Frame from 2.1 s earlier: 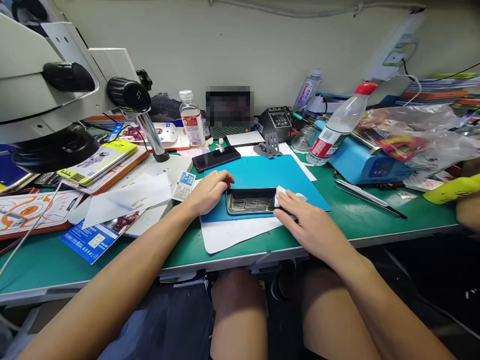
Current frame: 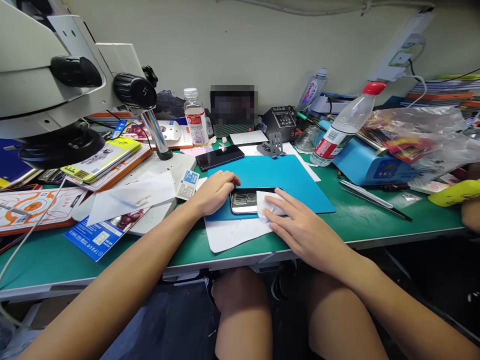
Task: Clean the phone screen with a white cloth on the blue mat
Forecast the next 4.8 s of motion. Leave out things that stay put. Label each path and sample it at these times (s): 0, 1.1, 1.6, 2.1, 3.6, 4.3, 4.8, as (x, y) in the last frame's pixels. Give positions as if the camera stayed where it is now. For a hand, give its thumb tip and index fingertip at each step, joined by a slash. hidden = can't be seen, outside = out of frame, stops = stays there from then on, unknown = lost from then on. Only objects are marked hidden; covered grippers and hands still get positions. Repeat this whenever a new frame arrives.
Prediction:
white cleaning cloth: (268, 205) (231, 199) (238, 204) (234, 194) (273, 193) (271, 188) (258, 186)
left hand: (231, 182)/(239, 188) (228, 180)/(238, 184) (221, 171)/(231, 173) (217, 169)/(228, 172) (252, 207)/(250, 181) (255, 206)/(251, 185) (250, 188)/(249, 183)
right hand: (275, 222)/(262, 213) (223, 225)/(213, 209) (223, 231)/(232, 196) (212, 220)/(228, 188) (256, 218)/(266, 187) (252, 209)/(263, 182) (236, 217)/(249, 184)

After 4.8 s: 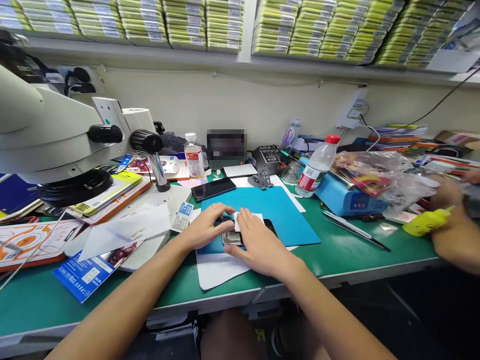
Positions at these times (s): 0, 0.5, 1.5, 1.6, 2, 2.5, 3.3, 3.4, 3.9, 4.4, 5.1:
white cleaning cloth: (245, 221) (233, 228) (242, 229) (243, 231) (251, 230) (252, 225) (257, 242) (252, 228) (259, 235) (263, 244) (251, 229)
left hand: (236, 224)/(237, 217) (224, 210)/(233, 213) (232, 220)/(233, 220) (233, 224)/(233, 219) (235, 247)/(238, 221) stops
right hand: (223, 253)/(237, 218) (206, 257)/(223, 219) (210, 254)/(226, 221) (213, 263)/(229, 226) (233, 258)/(244, 223) (234, 248)/(246, 219) (236, 271)/(245, 231) (234, 255)/(244, 222) (242, 261)/(251, 226) (245, 274)/(252, 233) (231, 253)/(243, 221)

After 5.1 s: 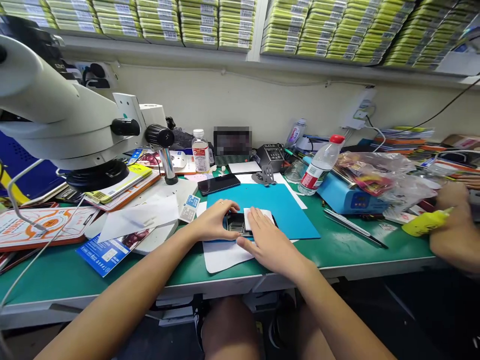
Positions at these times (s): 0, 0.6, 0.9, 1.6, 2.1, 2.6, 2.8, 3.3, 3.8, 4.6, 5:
white cleaning cloth: (255, 219) (251, 218) (247, 223) (243, 215) (246, 216) (245, 217) (248, 218) (234, 221) (234, 217) (244, 230) (245, 225)
left hand: (240, 236)/(240, 213) (238, 235)/(237, 215) (238, 234)/(238, 211) (238, 235)/(241, 205) (238, 236)/(241, 205) (238, 235)/(240, 205) (239, 236)/(240, 205) (225, 206)/(236, 199) (221, 201)/(233, 195) (223, 200)/(234, 200) (224, 201)/(234, 202)
right hand: (236, 240)/(247, 212) (232, 239)/(244, 211) (231, 250)/(240, 217) (223, 235)/(234, 208) (226, 234)/(237, 209) (226, 238)/(237, 211) (228, 241)/(239, 212) (211, 244)/(226, 211) (208, 239)/(225, 209) (219, 263)/(231, 225) (219, 251)/(234, 218)

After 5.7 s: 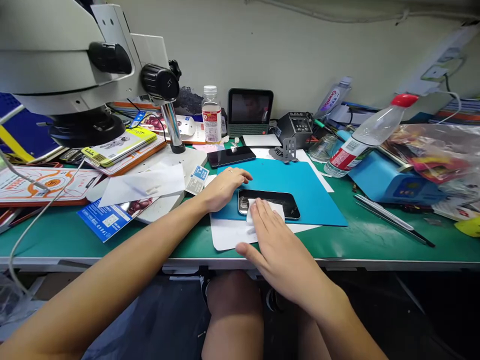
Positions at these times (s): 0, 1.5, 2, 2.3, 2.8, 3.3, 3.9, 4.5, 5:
white cleaning cloth: (264, 214) (269, 212) (292, 218) (286, 197) (291, 203) (295, 209) (286, 201) (300, 203) (254, 194)
left hand: (239, 177)/(251, 185) (239, 177)/(249, 184) (240, 177)/(249, 184) (240, 177)/(249, 184) (240, 176)/(248, 185) (243, 180)/(250, 185) (243, 179)/(249, 187) (247, 185)/(250, 188) (234, 175)/(240, 177)
right hand: (235, 240)/(250, 203) (246, 241)/(253, 204) (271, 240)/(280, 205) (272, 212)/(281, 192) (287, 213)/(288, 199) (284, 215)/(289, 201) (278, 213)/(280, 201) (301, 216)/(289, 201) (258, 211)/(242, 202)

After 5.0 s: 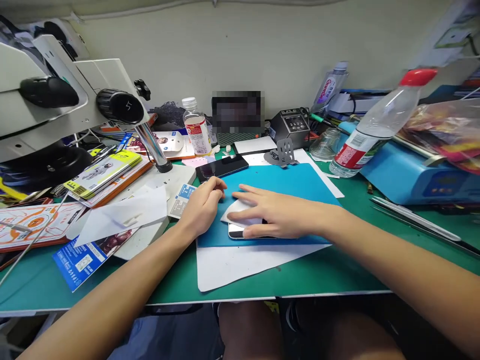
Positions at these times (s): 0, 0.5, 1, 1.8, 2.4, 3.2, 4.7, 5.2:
white cleaning cloth: (240, 213) (247, 221) (265, 226) (281, 231) (282, 232) (284, 234) (275, 240) (249, 244)
left hand: (217, 191)/(224, 192) (230, 207)/(239, 209) (266, 269)/(290, 225) (281, 254)/(306, 234) (273, 248)/(301, 234) (269, 246)/(300, 236) (256, 243)/(288, 236) (225, 249)/(259, 241)
right hand: (244, 235)/(228, 223) (255, 216)/(240, 214) (277, 164)/(261, 181) (274, 164)/(256, 180) (274, 166)/(256, 182) (273, 166)/(258, 185) (270, 164)/(254, 180) (269, 163)/(253, 181)

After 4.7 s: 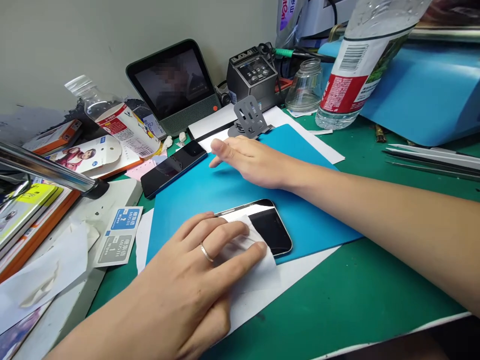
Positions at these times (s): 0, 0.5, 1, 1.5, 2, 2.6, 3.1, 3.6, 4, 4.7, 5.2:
white cleaning cloth: (250, 265) (213, 278) (239, 271) (235, 274) (260, 266) (273, 267) (273, 258) (272, 261) (221, 279) (197, 271) (197, 267)
left hand: (222, 278)/(269, 251) (176, 301)/(226, 272) (208, 294)/(251, 262) (205, 292)/(250, 260) (232, 286)/(273, 253) (240, 292)/(279, 255) (247, 277)/(284, 240) (251, 276)/(288, 239) (180, 301)/(229, 260) (165, 307)/(203, 253) (165, 300)/(203, 251)

